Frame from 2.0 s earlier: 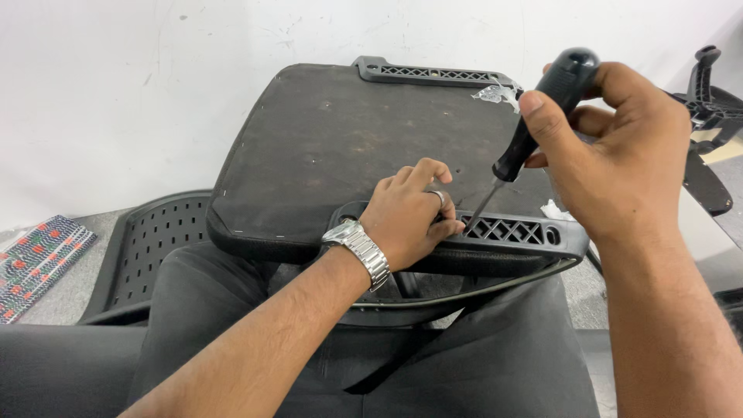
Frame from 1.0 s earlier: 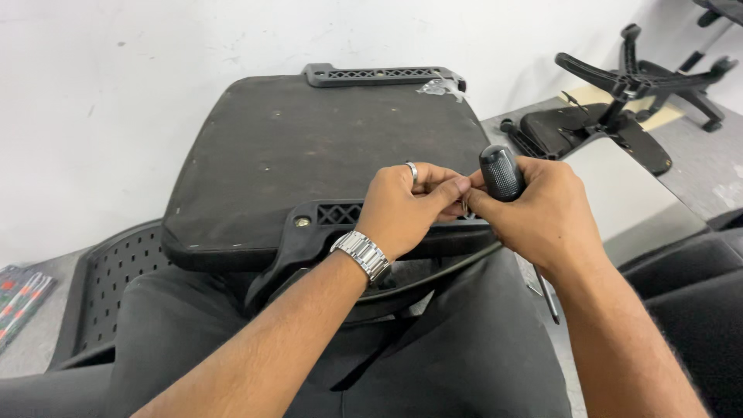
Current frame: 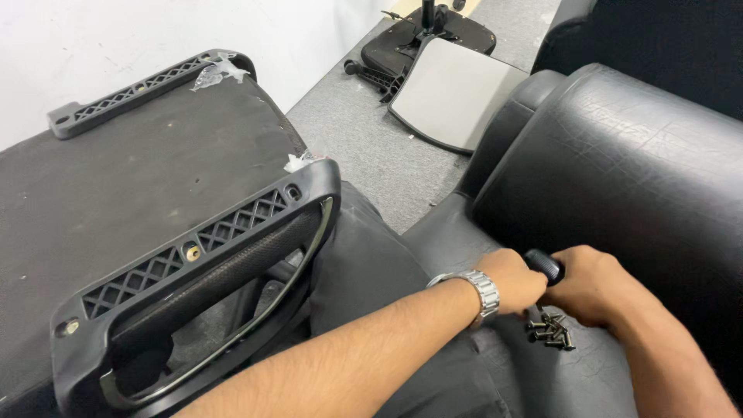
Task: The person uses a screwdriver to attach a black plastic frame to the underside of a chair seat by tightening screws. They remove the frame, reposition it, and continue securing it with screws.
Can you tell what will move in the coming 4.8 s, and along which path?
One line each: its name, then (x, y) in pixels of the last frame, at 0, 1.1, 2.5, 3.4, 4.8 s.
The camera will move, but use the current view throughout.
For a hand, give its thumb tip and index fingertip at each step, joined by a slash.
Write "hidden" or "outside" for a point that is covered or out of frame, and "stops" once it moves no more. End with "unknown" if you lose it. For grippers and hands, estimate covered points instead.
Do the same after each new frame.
black-handled screwdriver: (543, 267) (450, 208) (23, 216) (25, 211) outside
black plastic loop armrest frame: (203, 279) (203, 279) (239, 273) (235, 273) (234, 281)
metal screw: (71, 327) (71, 327) (74, 329) (86, 326) (67, 339)
left hand: (536, 280)/(525, 297) (444, 238)/(441, 256) (186, 334)/(131, 268) (186, 341)/(129, 270) (190, 335)/(113, 295)
right hand: (528, 296)/(546, 291) (441, 233)/(461, 208) (3, 221)/outside (24, 214)/outside outside

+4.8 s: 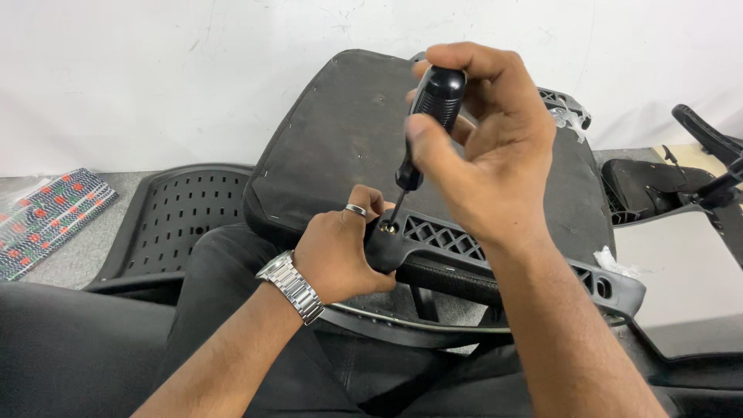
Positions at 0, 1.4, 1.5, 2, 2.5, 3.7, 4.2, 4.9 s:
black-handled screwdriver: (425, 134) (431, 137) (441, 137) (418, 132) (420, 125) (439, 137) (431, 128) (423, 118)
left hand: (394, 274)/(374, 203) (393, 275)/(371, 212) stops
right hand: (418, 113)/(435, 61) (420, 123)/(452, 64) (444, 114)/(453, 54) (384, 133)/(427, 47) (429, 104)/(461, 31) (390, 127)/(456, 54) (409, 112)/(458, 51) (418, 115)/(462, 37)

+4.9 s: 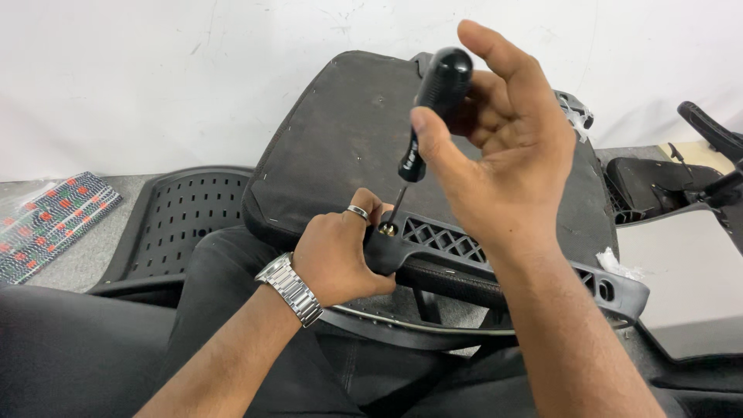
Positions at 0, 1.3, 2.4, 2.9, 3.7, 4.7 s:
black-handled screwdriver: (427, 122) (434, 128) (454, 130) (450, 129) (436, 130) (483, 116)
right hand: (422, 119)/(468, 41) (416, 122)/(464, 46) (457, 106)/(501, 40) (430, 124)/(494, 40) (444, 110)/(481, 36) (472, 116)/(559, 35)

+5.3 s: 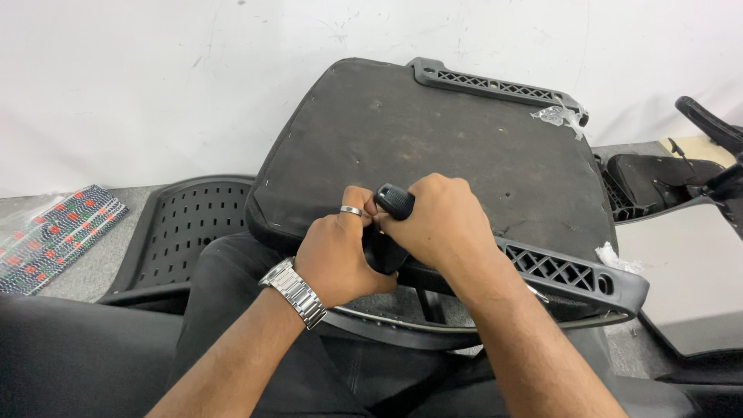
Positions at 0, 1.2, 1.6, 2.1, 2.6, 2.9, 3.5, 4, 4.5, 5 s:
black-handled screwdriver: (395, 203) (389, 210) (381, 212) (390, 205) (383, 206) (382, 207) (392, 204) (431, 183) (525, 194) outside
black plastic loop armrest frame: (499, 267) (495, 270) (495, 271) (494, 271) (494, 271) (494, 271) (498, 268) (460, 267) (496, 264) (496, 264)
metal screw: hidden (383, 230) hidden hidden hidden hidden hidden hidden (480, 214) (737, 357)
left hand: (392, 276)/(371, 209) (392, 276)/(365, 199) (392, 272)/(359, 202) (397, 274)/(365, 200) (395, 269)/(366, 201) (391, 269)/(365, 204) (396, 277)/(370, 197) (406, 282)/(385, 206) (484, 226)/(486, 206) outside
right hand: (379, 214)/(409, 223) (390, 229)/(401, 231) (386, 227)/(398, 226) (384, 223)/(401, 223) (381, 220)/(396, 211) (385, 222)/(393, 206) (380, 221)/(402, 223) (418, 205)/(430, 201) (499, 211)/(504, 211) outside

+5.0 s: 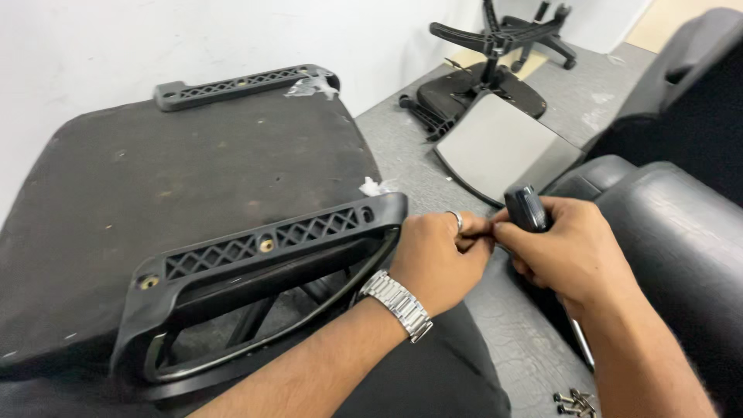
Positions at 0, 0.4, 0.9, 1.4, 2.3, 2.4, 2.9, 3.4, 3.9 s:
black-handled screwdriver: (529, 215) (583, 329) (549, 360) (558, 308) (390, 229) (386, 229) (381, 222) (290, 180) (23, 252)
black plastic loop armrest frame: (267, 273) (267, 273) (267, 273) (267, 273) (272, 274) (272, 276) (266, 285) outside outside
metal screw: (485, 233) (556, 342) hidden hidden hidden hidden hidden hidden hidden
left hand: (488, 238)/(489, 225) (545, 342)/(539, 357) (532, 383)/(521, 379) (540, 342)/(524, 349) (327, 289)/(325, 209) (321, 287)/(317, 219) (297, 292)/(307, 226) (90, 251)/(149, 178) outside
right hand: (498, 229)/(498, 230) (557, 349)/(560, 345) (550, 390)/(553, 391) (544, 327)/(552, 330) (383, 251)/(375, 203) (381, 254)/(374, 205) (373, 269)/(386, 237) (282, 236)/(285, 185) outside/(39, 301)

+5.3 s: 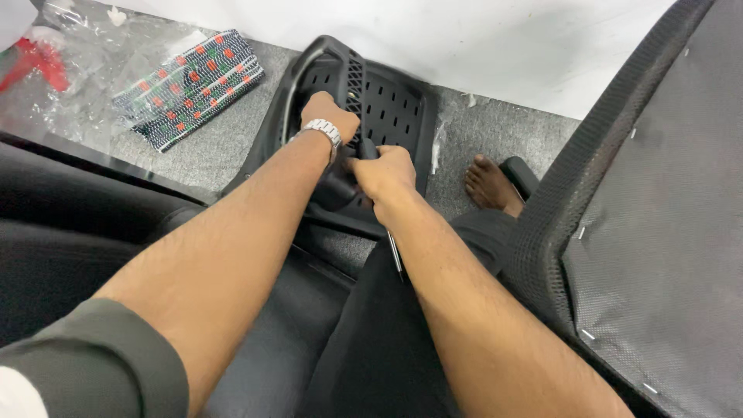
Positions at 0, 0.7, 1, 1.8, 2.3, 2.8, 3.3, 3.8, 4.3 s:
black-handled screwdriver: (381, 203) (419, 203) (432, 222) (525, 366) (675, 336) (520, 315) (688, 381) (609, 310) outside
black plastic loop armrest frame: (342, 104) (402, 90) (442, 111) (393, 231) stops
black padded chair seat: (662, 232) (662, 232) (662, 232) (650, 270) (677, 282) (718, 307) (660, 289) (731, 314) (730, 313)
left hand: (349, 119)/(336, 110) (435, 122)/(418, 131) (456, 137)/(451, 158) (444, 198)/(400, 188) (504, 325)/(440, 337) (508, 193)/(478, 150) (496, 184)/(440, 141) (491, 224)/(440, 230) (480, 256)/(441, 269)
right hand: (346, 165)/(358, 172) (420, 155)/(411, 158) (436, 158)/(426, 163) (504, 291)/(495, 286) (625, 324)/(635, 353) (499, 346)/(536, 311) outside/(704, 378) (560, 327)/(622, 313) (467, 327)/(539, 283)

